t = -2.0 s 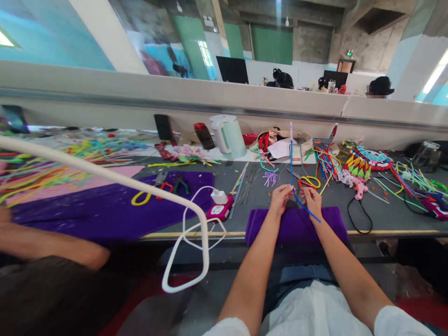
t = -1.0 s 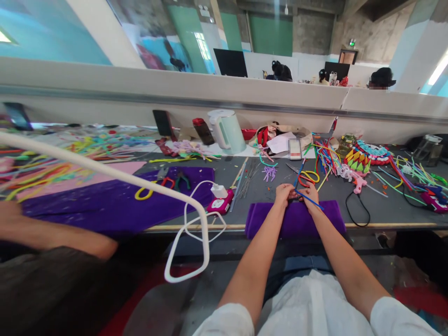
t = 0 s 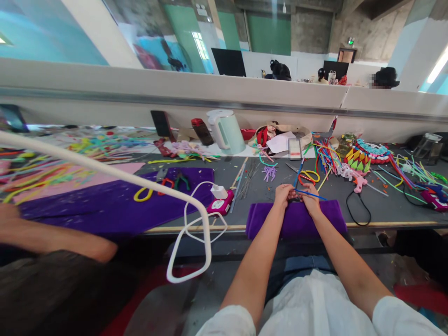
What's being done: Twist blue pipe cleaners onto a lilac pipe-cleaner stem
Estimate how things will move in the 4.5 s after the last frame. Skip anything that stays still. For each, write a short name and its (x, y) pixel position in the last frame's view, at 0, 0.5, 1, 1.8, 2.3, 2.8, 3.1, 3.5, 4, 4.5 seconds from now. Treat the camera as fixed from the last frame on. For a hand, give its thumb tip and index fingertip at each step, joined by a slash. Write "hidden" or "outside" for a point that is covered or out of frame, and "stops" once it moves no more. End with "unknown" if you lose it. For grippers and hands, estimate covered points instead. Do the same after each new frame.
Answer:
blue and lilac pipe-cleaner stem: (299, 174) (299, 173) (297, 170) (291, 165) (298, 162) (293, 157) (289, 158) (288, 159) (296, 161) (289, 160)
left hand: (294, 188)/(293, 187) (295, 187)/(293, 185) (292, 185)/(289, 182) (293, 182)/(290, 179) (296, 183)/(293, 180) (295, 183)/(293, 178) (293, 181)/(290, 178) (293, 181)/(289, 179) (295, 182)/(292, 180) (296, 183)/(296, 184)
right hand: (301, 193)/(301, 185) (296, 192)/(295, 190) (293, 194)/(292, 188) (295, 192)/(295, 186) (295, 190)/(295, 193) (297, 188)/(299, 192) (300, 186)/(300, 183) (296, 189)/(294, 190) (298, 184)/(297, 182) (300, 184)/(299, 182)

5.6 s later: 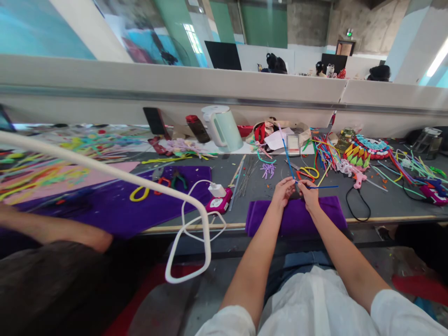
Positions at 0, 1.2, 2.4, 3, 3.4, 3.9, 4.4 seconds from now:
blue and lilac pipe-cleaner stem: (288, 161) (285, 161) (284, 177) (283, 180) stops
left hand: (295, 182)/(293, 179) (297, 182)/(294, 180) (280, 173)/(279, 167) (280, 180)/(279, 177) (278, 181)/(277, 178) (277, 179)/(278, 180) (279, 181)/(281, 180)
right hand: (300, 183)/(299, 184) (298, 183)/(298, 184) (312, 183)/(312, 183) (314, 181)/(315, 182) (317, 178)/(316, 179) stops

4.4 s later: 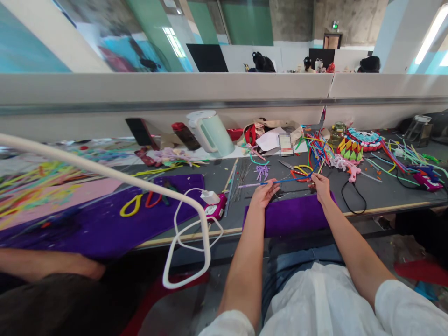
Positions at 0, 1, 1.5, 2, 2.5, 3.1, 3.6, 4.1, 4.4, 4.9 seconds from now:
left hand: (273, 181)/(274, 180) (270, 182)/(272, 180) (270, 181)/(271, 180) (272, 181)/(273, 179) (262, 177)/(269, 181) (277, 182)/(276, 181) (275, 182)/(275, 179) (271, 180)/(273, 179) stops

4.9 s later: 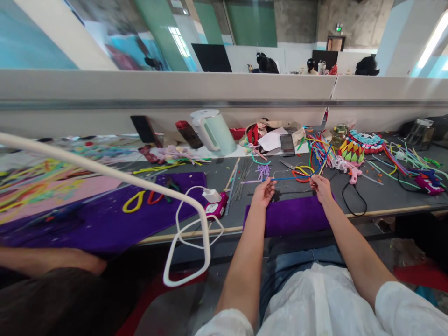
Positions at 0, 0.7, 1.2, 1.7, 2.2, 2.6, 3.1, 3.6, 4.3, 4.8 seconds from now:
blue and lilac pipe-cleaner stem: (278, 179) (277, 177) (275, 178) (272, 194) (274, 201) (275, 211) (272, 211) (272, 211) (270, 209) (268, 208)
left hand: (270, 179)/(273, 179) (270, 178)/(273, 178) (269, 178)/(272, 178) (282, 181)/(283, 178) (299, 187)/(301, 181) (298, 192)/(301, 183) (297, 192)/(299, 185) (297, 191)/(298, 184) (295, 188)/(296, 181) (294, 185)/(295, 180)
right hand: (312, 176)/(312, 178) (313, 177)/(313, 179) (312, 177)/(313, 180) (307, 179)/(307, 180) (303, 182)/(304, 184) (301, 186)/(302, 188) (299, 187)/(301, 186) (299, 186)/(297, 182) (299, 184)/(296, 184) (297, 182)/(295, 184)

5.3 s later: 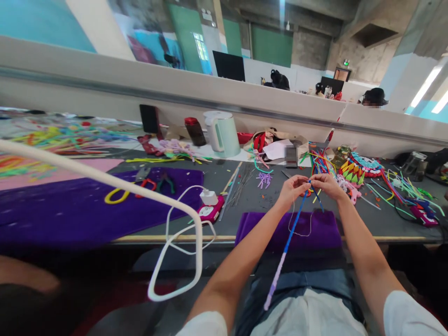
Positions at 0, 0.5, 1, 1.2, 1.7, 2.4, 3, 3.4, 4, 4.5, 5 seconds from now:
blue and lilac pipe-cleaner stem: (293, 230) (284, 223) (284, 225) (286, 228) stops
left hand: (310, 185)/(309, 181) (303, 185)/(303, 186) (298, 189)/(299, 190) (297, 188)/(297, 189) (296, 188)/(295, 188) (296, 188)/(296, 189) (302, 193)/(303, 195) (305, 196)/(305, 197) (302, 192)/(301, 193) stops
right hand: (311, 183)/(308, 185) (305, 185)/(308, 191) (302, 190)/(302, 190) (303, 193)/(303, 194) (299, 197)/(298, 200) (303, 197)/(296, 189) (305, 189)/(305, 191) (306, 188)/(309, 191) (306, 193)/(304, 192) stops

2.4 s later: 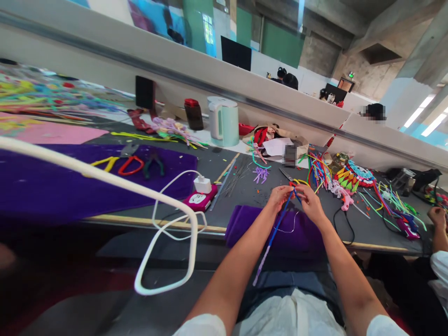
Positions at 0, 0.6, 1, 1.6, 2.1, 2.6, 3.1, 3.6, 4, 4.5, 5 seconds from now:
left hand: (294, 189)/(293, 189) (300, 194)/(299, 196) (302, 197)/(301, 198) (300, 193)/(298, 194) (300, 195)/(300, 195) (299, 192)/(299, 193) (296, 189)/(296, 189) (299, 192)/(297, 193) (301, 196)/(300, 197) (303, 201)/(303, 201) (301, 195)/(301, 196)
right hand: (301, 197)/(295, 189) (304, 190)/(302, 192) (303, 189)/(306, 193) (304, 194)/(302, 193) (303, 195)/(300, 195) (303, 193)/(301, 193) (300, 202)/(299, 202) (304, 197)/(304, 198) (309, 190)/(311, 191) (311, 190)/(313, 194) (307, 200)/(304, 197)

